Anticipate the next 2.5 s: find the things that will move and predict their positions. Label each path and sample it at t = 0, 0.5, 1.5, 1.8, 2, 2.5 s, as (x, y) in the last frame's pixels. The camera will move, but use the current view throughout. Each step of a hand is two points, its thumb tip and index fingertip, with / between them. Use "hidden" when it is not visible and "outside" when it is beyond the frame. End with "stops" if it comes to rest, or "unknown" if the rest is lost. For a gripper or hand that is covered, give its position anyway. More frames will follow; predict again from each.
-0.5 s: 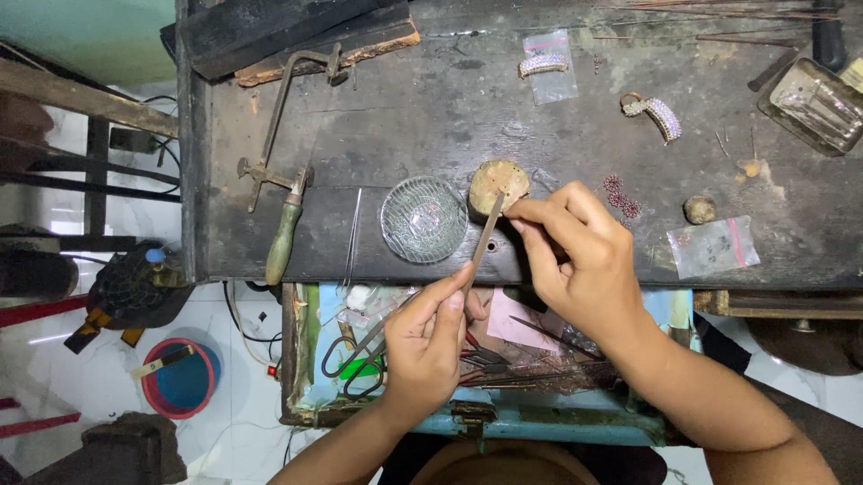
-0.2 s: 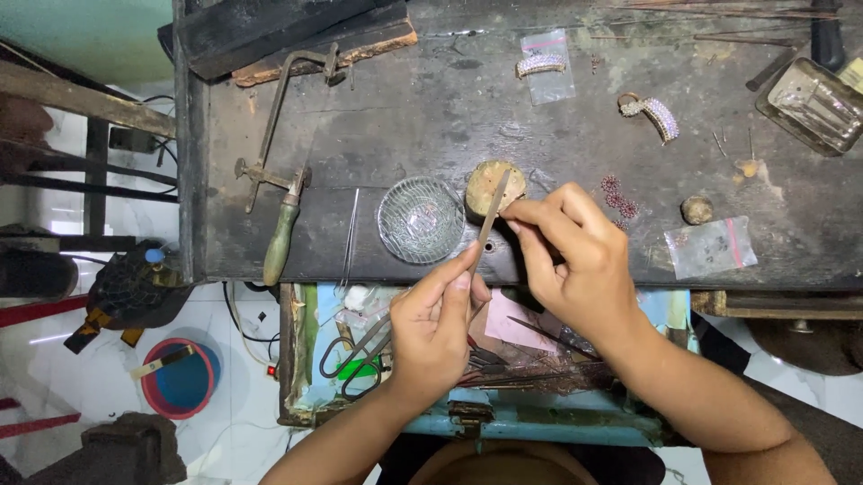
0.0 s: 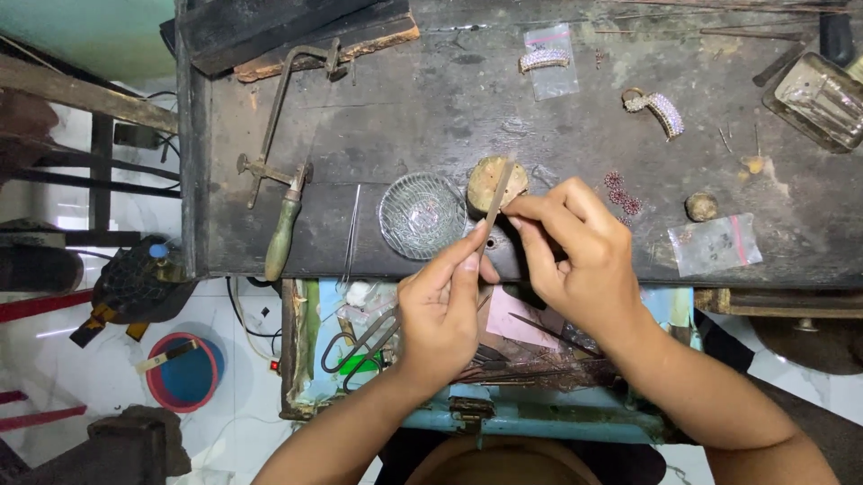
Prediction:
flat metal hand file: (495, 206) (485, 234) (487, 227) (493, 213) (477, 225) (477, 222)
left hand: (469, 258)/(487, 226) (456, 295)/(474, 267) (458, 289)/(471, 256) (461, 273)/(476, 241) (445, 289)/(455, 251) (442, 281)/(462, 254)
right hand: (520, 210)/(508, 214) (519, 214)/(519, 214) (520, 213)/(522, 212) (518, 212)/(523, 215) (517, 213)/(526, 221) (518, 211)/(519, 221)

